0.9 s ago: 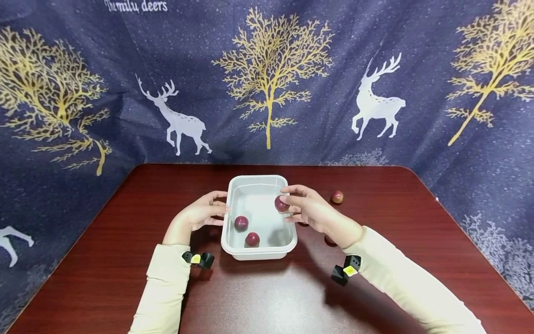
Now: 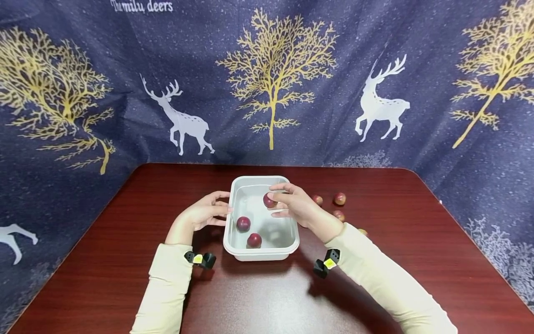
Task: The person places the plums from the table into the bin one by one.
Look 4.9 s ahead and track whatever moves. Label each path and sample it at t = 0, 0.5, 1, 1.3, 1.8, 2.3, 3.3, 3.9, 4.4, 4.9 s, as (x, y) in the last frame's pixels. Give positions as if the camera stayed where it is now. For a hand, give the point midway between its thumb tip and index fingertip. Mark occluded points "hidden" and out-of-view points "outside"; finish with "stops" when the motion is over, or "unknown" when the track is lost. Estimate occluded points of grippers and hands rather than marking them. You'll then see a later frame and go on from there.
red-green plum: (270, 200) (264, 204) (259, 211) (257, 216) (258, 220) (241, 240) stops
right hand: (268, 193) (263, 197) (256, 205) (253, 209) (253, 214) (253, 212) (251, 205) (262, 207) (281, 210) (301, 223)

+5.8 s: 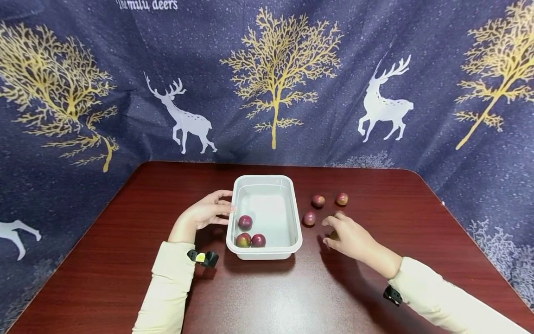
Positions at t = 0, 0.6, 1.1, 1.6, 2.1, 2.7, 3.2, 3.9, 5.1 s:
red-yellow plum: (335, 236) (337, 235) (336, 237) (337, 236) (338, 233) (334, 231) (329, 228) (321, 218) (297, 200)
right hand: (324, 234) (332, 239) (335, 241) (336, 240) (333, 234) (332, 227) (328, 224) (320, 214) (297, 197)

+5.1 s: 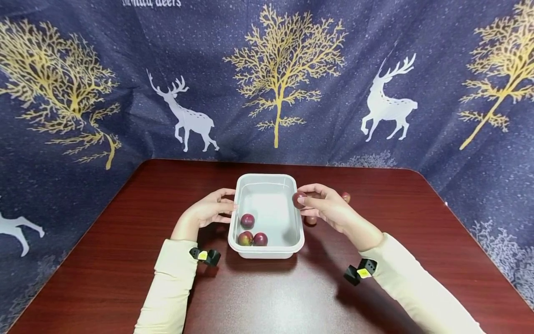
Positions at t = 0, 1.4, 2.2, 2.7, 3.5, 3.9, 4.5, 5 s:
red-yellow plum: (300, 199) (269, 203) (262, 211) (262, 217) (262, 225) stops
right hand: (299, 196) (266, 199) (259, 209) (258, 216) (258, 212) (259, 205) (274, 189) (297, 178)

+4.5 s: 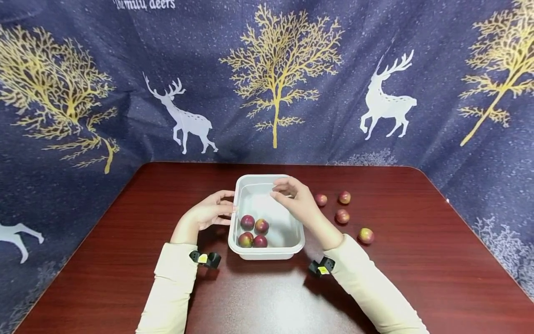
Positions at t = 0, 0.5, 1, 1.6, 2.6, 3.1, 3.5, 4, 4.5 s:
red plum: (342, 217) (342, 217) (342, 217) (342, 217) (342, 217) (342, 217) (342, 216) (336, 212) (333, 200)
right hand: (273, 189) (295, 178) (309, 183) (327, 189) (339, 199) (339, 205) (337, 213) (332, 206) (332, 192)

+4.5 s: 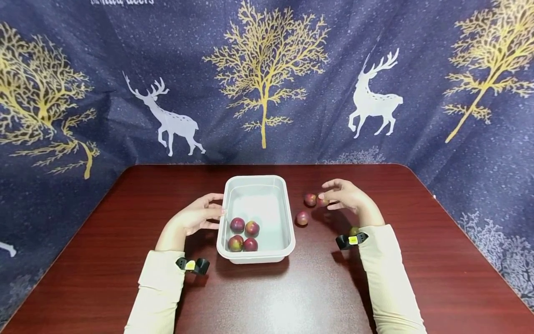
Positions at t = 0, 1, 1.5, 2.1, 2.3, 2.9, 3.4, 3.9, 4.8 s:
red plum: (323, 199) (319, 184) (303, 183) (281, 195) (274, 199) (256, 214) (252, 218) (247, 229) (248, 231)
right hand: (322, 192) (321, 176) (308, 175) (284, 186) (277, 190) (256, 205) (250, 209) (246, 216) (251, 207)

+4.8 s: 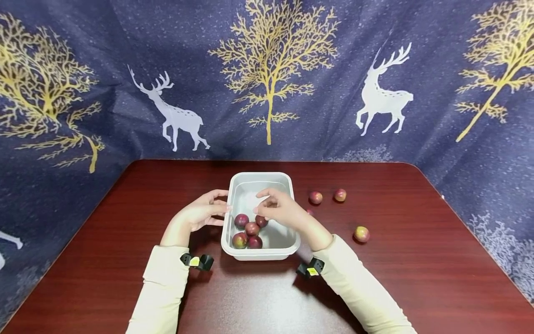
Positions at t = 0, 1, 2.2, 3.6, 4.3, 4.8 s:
right hand: (256, 205) (279, 186) (301, 190) (303, 212) (302, 208) (304, 196)

